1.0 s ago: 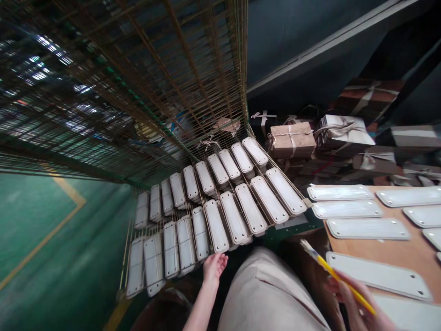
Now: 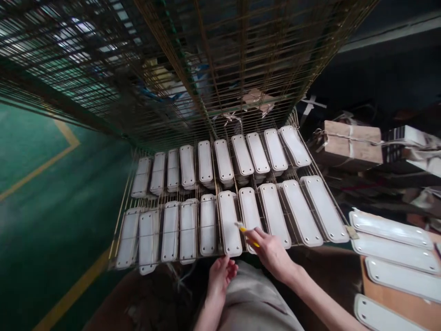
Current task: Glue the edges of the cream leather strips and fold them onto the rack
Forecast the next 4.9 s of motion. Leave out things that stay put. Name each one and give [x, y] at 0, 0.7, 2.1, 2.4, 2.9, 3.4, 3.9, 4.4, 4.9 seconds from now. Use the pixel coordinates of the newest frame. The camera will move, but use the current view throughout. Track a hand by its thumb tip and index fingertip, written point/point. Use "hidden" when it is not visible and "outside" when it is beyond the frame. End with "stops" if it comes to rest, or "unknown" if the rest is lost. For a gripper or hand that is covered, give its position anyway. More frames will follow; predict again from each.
yellow-handled glue brush: [247, 234] [263, 232] [299, 246] [379, 309] outside outside outside outside outside
left hand: [231, 255]/[228, 262] [256, 252]/[254, 256] [266, 264]/[262, 263] [312, 287]/[304, 283] [381, 302]/[366, 294] [380, 302]/[369, 297] [381, 302]/[369, 297] [381, 302]/[369, 294] [379, 299]/[368, 292]
right hand: [248, 241]/[244, 238] [262, 233]/[257, 230] [303, 253]/[294, 246] [388, 327]/[372, 306] outside outside outside outside outside

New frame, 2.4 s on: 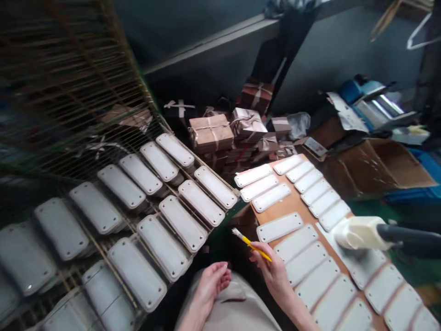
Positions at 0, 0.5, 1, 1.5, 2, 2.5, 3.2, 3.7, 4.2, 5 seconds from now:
yellow-handled glue brush: [252, 246] [320, 236] [312, 223] [290, 240] [312, 220] [285, 239] [321, 246] [322, 249] [309, 251] [345, 265]
left hand: [229, 264]/[227, 265] [267, 228]/[262, 230] [268, 228]/[263, 231] [268, 228]/[263, 230] [268, 228]/[262, 229] [267, 227]/[262, 228] [280, 249]/[280, 252] [281, 249]/[279, 251] [279, 248]/[277, 250] [281, 246]/[276, 247]
right hand: [257, 254]/[250, 247] [320, 241]/[313, 232] [312, 226]/[307, 220] [291, 245]/[284, 240] [312, 221]/[306, 218] [288, 242]/[281, 238] [319, 250]/[314, 244] [326, 252]/[316, 248] [309, 257]/[300, 249] [347, 273]/[338, 265]

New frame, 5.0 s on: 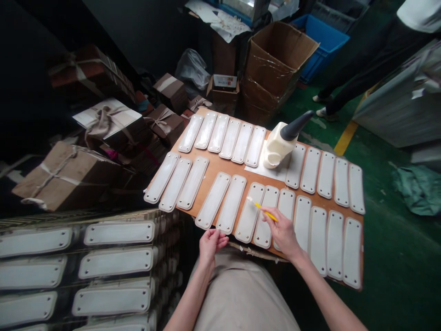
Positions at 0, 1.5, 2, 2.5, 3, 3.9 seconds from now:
yellow-handled glue brush: [263, 210] [268, 194] [260, 236] [291, 185] [278, 161] [290, 165]
left hand: [222, 228]/[220, 232] [241, 238]/[240, 243] [241, 239]/[240, 243] [239, 236]/[236, 242] stops
right hand: [264, 218]/[259, 212] [269, 202]/[264, 197] [264, 237]/[257, 236] [293, 188]/[288, 184] [276, 162]/[273, 161] [293, 167]/[289, 165]

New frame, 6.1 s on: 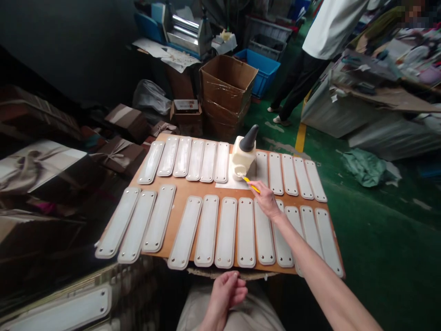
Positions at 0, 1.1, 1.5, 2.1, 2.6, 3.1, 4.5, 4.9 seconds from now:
yellow-handled glue brush: [251, 184] [268, 272] [259, 219] [265, 257] [278, 208] [291, 273] [267, 212] [260, 254]
left hand: [238, 270]/[238, 275] [246, 264]/[246, 272] [246, 264]/[246, 272] [246, 264]/[246, 272] [259, 268]/[259, 274] [264, 264]/[266, 268] [255, 267]/[256, 272] [247, 266]/[248, 271]
right hand: [253, 189]/[249, 185] [272, 275]/[263, 271] [261, 227]/[254, 223] [270, 267]/[261, 264] [281, 214]/[274, 210] [296, 277]/[287, 275] [268, 218]/[262, 215] [265, 262]/[258, 261]

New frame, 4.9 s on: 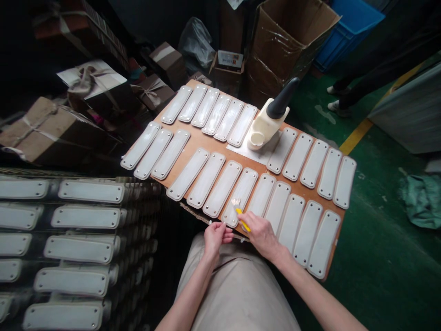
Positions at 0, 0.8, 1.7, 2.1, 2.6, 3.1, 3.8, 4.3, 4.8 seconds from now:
yellow-handled glue brush: [240, 216] [295, 206] [293, 221] [297, 235] [281, 250] [287, 253] [311, 231] [315, 232] [308, 238]
left hand: [227, 222]/[227, 226] [237, 231]/[235, 236] [265, 244]/[263, 252] [264, 239]/[261, 246] [264, 238]/[261, 242] [264, 238]/[261, 242] [280, 251]/[278, 256] stops
right hand: [242, 223]/[237, 220] [294, 216]/[289, 210] [297, 230]/[289, 224] [301, 240]/[292, 235] [285, 258]/[277, 254] [291, 258]/[283, 253] [315, 242]/[305, 234] [320, 234]/[312, 233] [313, 247]/[301, 243]

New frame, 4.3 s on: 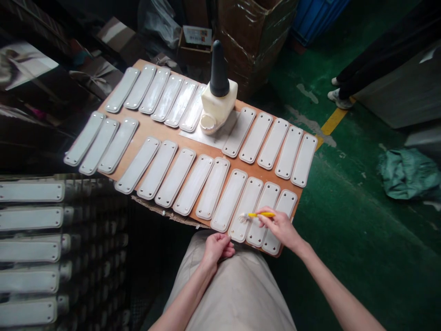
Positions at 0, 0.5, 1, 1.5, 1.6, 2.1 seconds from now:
yellow-handled glue brush: [258, 215] [252, 221] [290, 202] [270, 248] [275, 236] [273, 216]
left hand: [232, 235]/[230, 241] [233, 235]/[230, 241] [243, 242]/[241, 247] [252, 242]/[250, 247] stops
right hand: [260, 216]/[256, 216] [254, 230]/[246, 226] [290, 210]/[284, 204] [274, 252]/[267, 250] [277, 238]/[271, 239] [277, 224]/[268, 220]

